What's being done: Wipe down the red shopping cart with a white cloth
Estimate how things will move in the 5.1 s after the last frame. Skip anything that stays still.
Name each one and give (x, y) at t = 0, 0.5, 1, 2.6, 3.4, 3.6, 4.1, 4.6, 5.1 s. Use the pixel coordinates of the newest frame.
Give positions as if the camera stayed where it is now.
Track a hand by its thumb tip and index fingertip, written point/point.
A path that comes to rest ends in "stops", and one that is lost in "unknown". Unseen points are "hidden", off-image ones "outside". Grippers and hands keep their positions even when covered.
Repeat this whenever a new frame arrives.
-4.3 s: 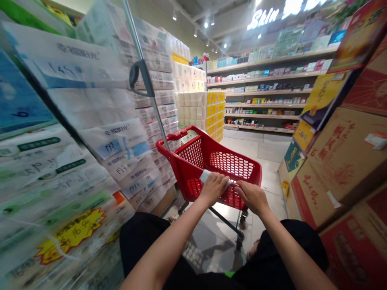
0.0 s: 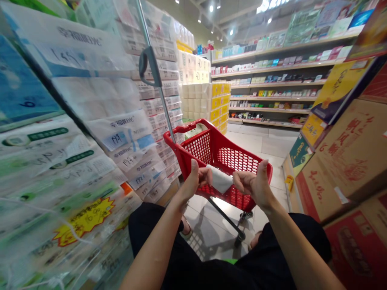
red shopping cart: (219, 163) (219, 163) (220, 164) (233, 170) (232, 169) stops
white cloth: (220, 179) (220, 179) (223, 180) (270, 188) (217, 179) (224, 175) (205, 167) (190, 155) (175, 137)
left hand: (194, 162)/(211, 186) (203, 153)/(204, 156) (203, 161)/(201, 158) (219, 166)/(216, 165) (219, 164)/(218, 156) (223, 164)/(222, 157) (228, 173)/(235, 167) (192, 168)/(204, 161) (170, 156)/(178, 145)
right hand: (266, 163)/(243, 190) (226, 164)/(225, 163) (226, 174)/(232, 176) (274, 182)/(279, 184) (219, 168)/(216, 162) (243, 164)/(239, 163) (249, 171)/(251, 177) stops

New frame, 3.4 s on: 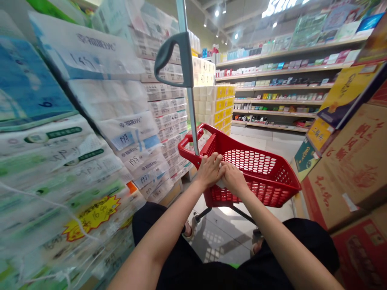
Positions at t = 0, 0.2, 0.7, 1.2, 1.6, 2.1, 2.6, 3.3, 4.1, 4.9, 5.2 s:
red shopping cart: (238, 172) (238, 171) (237, 170) (239, 170) (239, 170) (240, 171) (239, 169) (237, 170) (224, 166) (214, 163) (215, 166)
white cloth: (221, 180) (229, 177) (210, 168) (196, 156) (181, 138) (180, 147) (210, 165) (208, 159) (214, 174) (212, 179) (197, 170)
left hand: (224, 166)/(223, 158) (228, 166)/(227, 159) (232, 175)/(240, 170) (197, 169)/(209, 163) (175, 156)/(184, 146) (190, 168)/(192, 152) (214, 175)/(219, 166) (225, 169)/(222, 165) (224, 172)/(221, 170) (220, 172)/(218, 172) (207, 166)/(206, 165)
right hand: (223, 170)/(221, 164) (248, 167)/(243, 165) (254, 174)/(255, 180) (252, 174)/(254, 181) (252, 174)/(254, 181) (252, 174)/(254, 181) (252, 174)/(254, 180) (249, 173)/(250, 180) (243, 182)/(252, 186) (234, 181)/(241, 184) (233, 184)/(239, 188)

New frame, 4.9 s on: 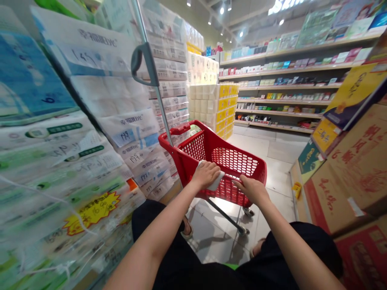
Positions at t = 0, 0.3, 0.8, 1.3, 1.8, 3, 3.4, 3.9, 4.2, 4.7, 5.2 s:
red shopping cart: (215, 163) (216, 166) (216, 165) (217, 164) (217, 164) (224, 164) stops
white cloth: (212, 178) (197, 169) (212, 180) (217, 184) (230, 196) (218, 192) (206, 183) (210, 193) (216, 196) (207, 187) (214, 196)
left hand: (220, 172)/(219, 172) (207, 165)/(207, 164) (223, 176)/(221, 177) (225, 178)/(224, 180) (256, 208)/(252, 202) (239, 205)/(236, 201) (217, 192)/(215, 194) (234, 194)/(232, 191) (229, 197)/(229, 193) (220, 194)/(218, 193) (241, 196)/(237, 192)
right hand: (235, 181)/(242, 185) (233, 184)/(239, 188) (230, 181)/(228, 172) (250, 178)/(251, 189) (256, 183)/(254, 192) (239, 190)/(241, 195) (241, 184)/(245, 193) (235, 182)/(236, 190) (240, 184)/(242, 191) (239, 183)/(240, 191) (239, 183)/(236, 190)

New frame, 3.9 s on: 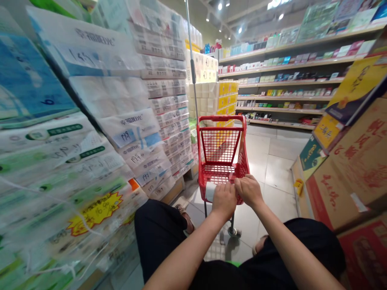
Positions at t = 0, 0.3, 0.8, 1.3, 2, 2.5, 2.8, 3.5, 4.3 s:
white cloth: (212, 192) (218, 194) (209, 185) (216, 195) (219, 188) (224, 192) (238, 189) (234, 185) (240, 165)
left hand: (235, 192)/(233, 189) (230, 195)/(231, 191) (222, 192)/(220, 191) (243, 194)/(239, 190) (214, 167)/(214, 169) (219, 171)/(216, 175) (222, 175)/(217, 180) (218, 176)/(216, 178) (216, 179)/(214, 181)
right hand: (237, 180)/(238, 188) (242, 182)/(244, 189) (241, 181)/(242, 189) (240, 181)/(238, 188) (229, 184)/(230, 184) (221, 185)/(223, 182) (241, 187)/(239, 185) (231, 192)/(229, 180) (245, 159)/(239, 158)

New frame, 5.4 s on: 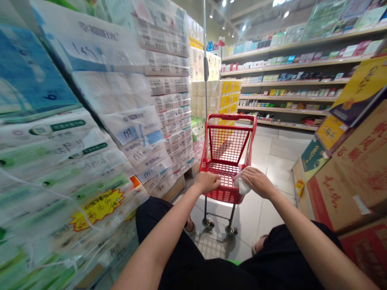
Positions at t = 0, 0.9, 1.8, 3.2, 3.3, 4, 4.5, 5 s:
red shopping cart: (227, 159) (238, 159) (257, 165) (255, 163) (256, 163) (254, 162) (251, 162) (245, 163)
white cloth: (242, 183) (230, 180) (276, 168) (265, 169) (254, 172) (228, 179) (233, 175) (235, 173)
left hand: (218, 181)/(216, 183) (201, 166)/(204, 168) (219, 166)/(216, 169) (217, 166)/(217, 170) (218, 166)/(218, 171) (219, 166)/(220, 170) (233, 170)/(228, 170) (231, 169)/(230, 169)
right hand: (243, 179)/(239, 180) (228, 177)/(231, 174) (277, 165)/(276, 162) (266, 167)/(267, 163) (253, 171)/(254, 166) (264, 162)/(266, 164) (255, 162)/(259, 164) (245, 166)/(245, 166)

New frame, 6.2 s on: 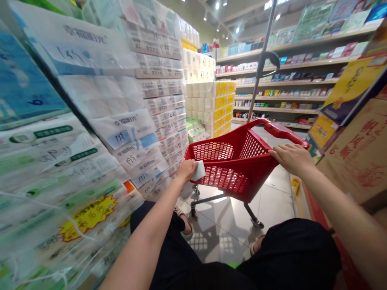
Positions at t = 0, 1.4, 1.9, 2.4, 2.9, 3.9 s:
white cloth: (198, 171) (221, 172) (189, 170) (229, 172) (245, 172) (206, 179)
left hand: (197, 163)/(195, 167) (219, 166)/(218, 165) (185, 166)/(186, 166) (230, 168)/(226, 163) (242, 167)/(240, 164) (203, 174)/(202, 174)
right hand: (272, 154)/(276, 155) (262, 162)/(265, 157) (263, 159)/(266, 159) (261, 158)/(265, 159) (265, 159)/(267, 159) (280, 154)/(278, 144)

